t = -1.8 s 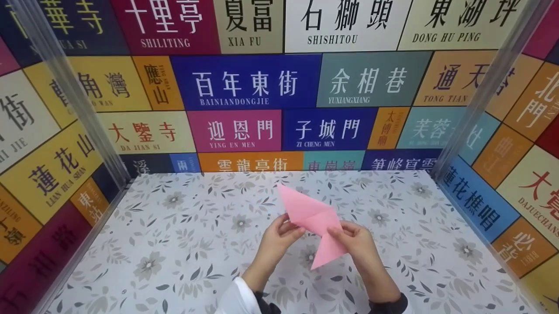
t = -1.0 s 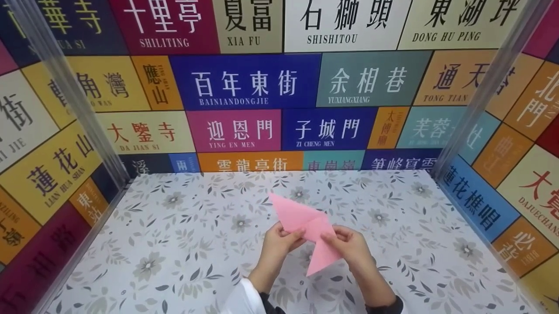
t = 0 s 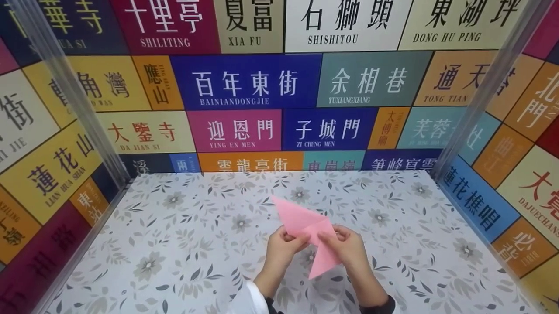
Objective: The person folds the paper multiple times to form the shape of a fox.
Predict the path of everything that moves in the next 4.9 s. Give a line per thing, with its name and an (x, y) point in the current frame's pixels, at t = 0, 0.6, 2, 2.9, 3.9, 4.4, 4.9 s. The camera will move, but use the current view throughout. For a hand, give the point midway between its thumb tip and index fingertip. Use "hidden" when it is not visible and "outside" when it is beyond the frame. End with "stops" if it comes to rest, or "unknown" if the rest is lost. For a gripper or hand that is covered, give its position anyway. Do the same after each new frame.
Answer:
pink origami paper: (314, 230) (313, 232) (309, 237) (313, 254) (317, 255) stops
left hand: (311, 226) (309, 226) (303, 225) (312, 234) (315, 237) (318, 237) (315, 231)

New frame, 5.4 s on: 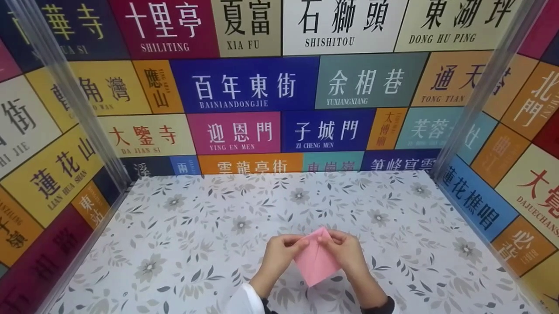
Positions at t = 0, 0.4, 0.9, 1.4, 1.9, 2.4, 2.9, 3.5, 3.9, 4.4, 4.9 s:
pink origami paper: (316, 258) (318, 258) (319, 260) (321, 259) (321, 258) (320, 261) (321, 261) (319, 251) (321, 248) (324, 246) (328, 242)
right hand: (324, 229) (325, 224) (325, 224) (328, 225) (328, 226) (326, 226) (327, 224) (326, 217) (330, 213) (335, 212) (340, 209)

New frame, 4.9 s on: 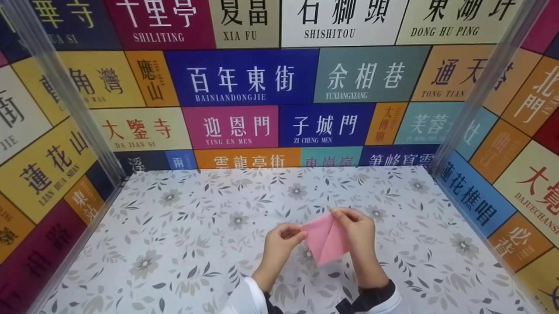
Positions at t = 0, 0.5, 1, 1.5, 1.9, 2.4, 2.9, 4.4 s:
pink origami paper: (327, 238) (317, 244) (318, 248) (323, 248) (323, 244) (332, 232) (326, 226) (305, 237)
left hand: (310, 226) (319, 220) (322, 221) (320, 227) (313, 229) (306, 229) (315, 228) (306, 236)
right hand: (339, 205) (324, 215) (327, 214) (333, 213) (334, 211) (349, 202) (337, 212) (328, 226)

